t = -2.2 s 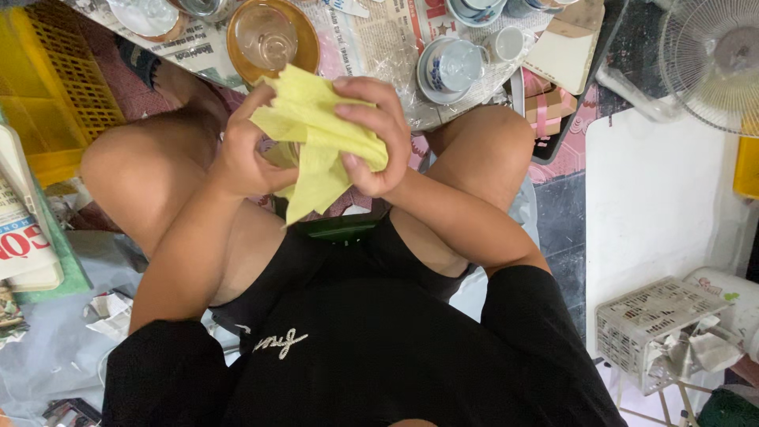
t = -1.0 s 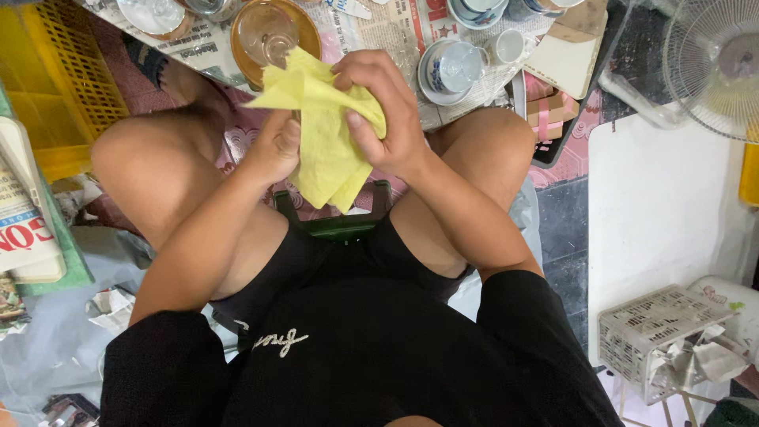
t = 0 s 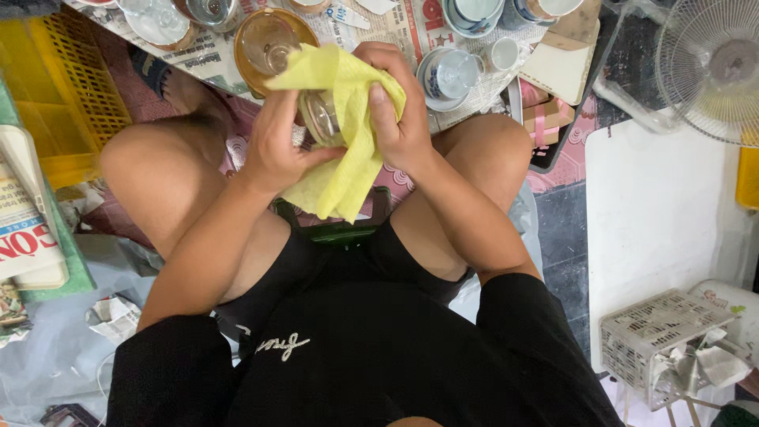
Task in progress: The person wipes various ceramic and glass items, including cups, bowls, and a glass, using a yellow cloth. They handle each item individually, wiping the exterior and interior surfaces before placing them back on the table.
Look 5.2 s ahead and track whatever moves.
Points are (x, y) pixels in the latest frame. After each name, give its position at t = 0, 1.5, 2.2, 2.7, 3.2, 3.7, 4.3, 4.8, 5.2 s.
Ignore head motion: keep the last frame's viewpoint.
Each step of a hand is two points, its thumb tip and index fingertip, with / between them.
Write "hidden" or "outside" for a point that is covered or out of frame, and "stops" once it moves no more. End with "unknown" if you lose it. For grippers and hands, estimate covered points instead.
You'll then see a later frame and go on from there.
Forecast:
yellow cloth: (344, 125) (321, 134) (326, 139) (332, 122) (335, 112) (339, 102) (338, 134) (329, 108) (334, 111)
clear drinking glass: (327, 115) hidden (303, 128) (321, 116) (323, 101) hidden hidden hidden hidden
left hand: (351, 153)/(309, 66) (320, 130)/(326, 106) (235, 138)/(254, 110) (459, 415)/outside outside (348, 350)/(395, 305) (297, 98)/(317, 77) (322, 127)/(324, 84) (328, 121)/(320, 69)
right hand: (372, 85)/(362, 62) (338, 156)/(328, 115) (341, 150)/(347, 94) (352, 130)/(358, 77) (358, 129)/(364, 77) (362, 133)/(363, 79) (346, 137)/(362, 102) (347, 123)/(358, 68) (371, 98)/(368, 56)

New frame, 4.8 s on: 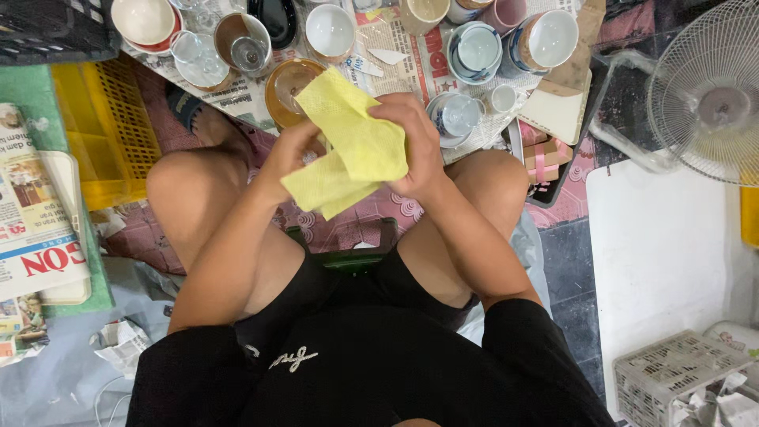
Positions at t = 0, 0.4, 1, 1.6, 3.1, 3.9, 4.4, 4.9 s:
yellow cloth: (350, 142) (353, 145) (351, 145) (343, 149) (357, 143) (344, 133) (358, 174) (362, 162)
clear drinking glass: hidden hidden (328, 136) hidden (336, 132) (345, 130) (349, 129) (351, 127)
left hand: (340, 158)/(344, 121) (347, 153)/(342, 109) (342, 146)/(330, 114) (338, 146)/(339, 134) (352, 152)/(337, 111) (312, 127)/(342, 102) (330, 138)/(344, 113) (351, 162)/(341, 95)
right hand: (365, 155)/(376, 109) (386, 134)/(384, 99) (380, 152)/(387, 108) (356, 194)/(360, 149) (385, 136)/(384, 98) (373, 165)/(379, 131) (356, 173)/(355, 147) (370, 144)/(364, 141)

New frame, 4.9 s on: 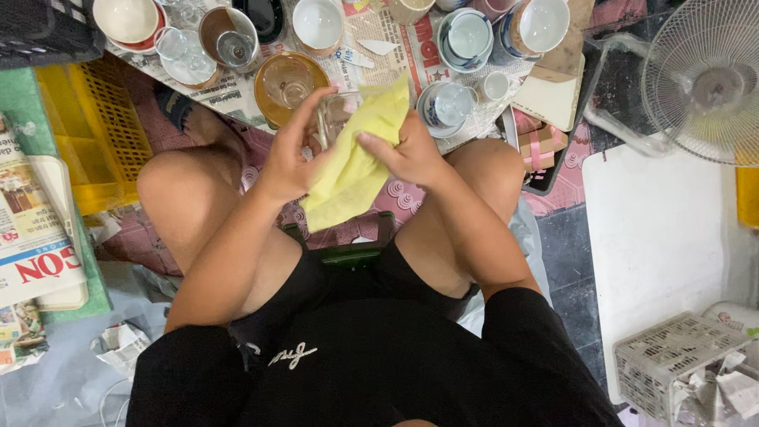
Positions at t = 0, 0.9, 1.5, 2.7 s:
yellow cloth: (356, 157) (349, 165) (336, 156) (338, 160)
left hand: (345, 156)/(332, 89) (314, 153)/(339, 108) (336, 148)/(325, 91) (311, 143)/(335, 106)
right hand: (364, 138)/(357, 135) (347, 172)/(347, 145) (353, 158)/(349, 137) (343, 168)/(336, 148)

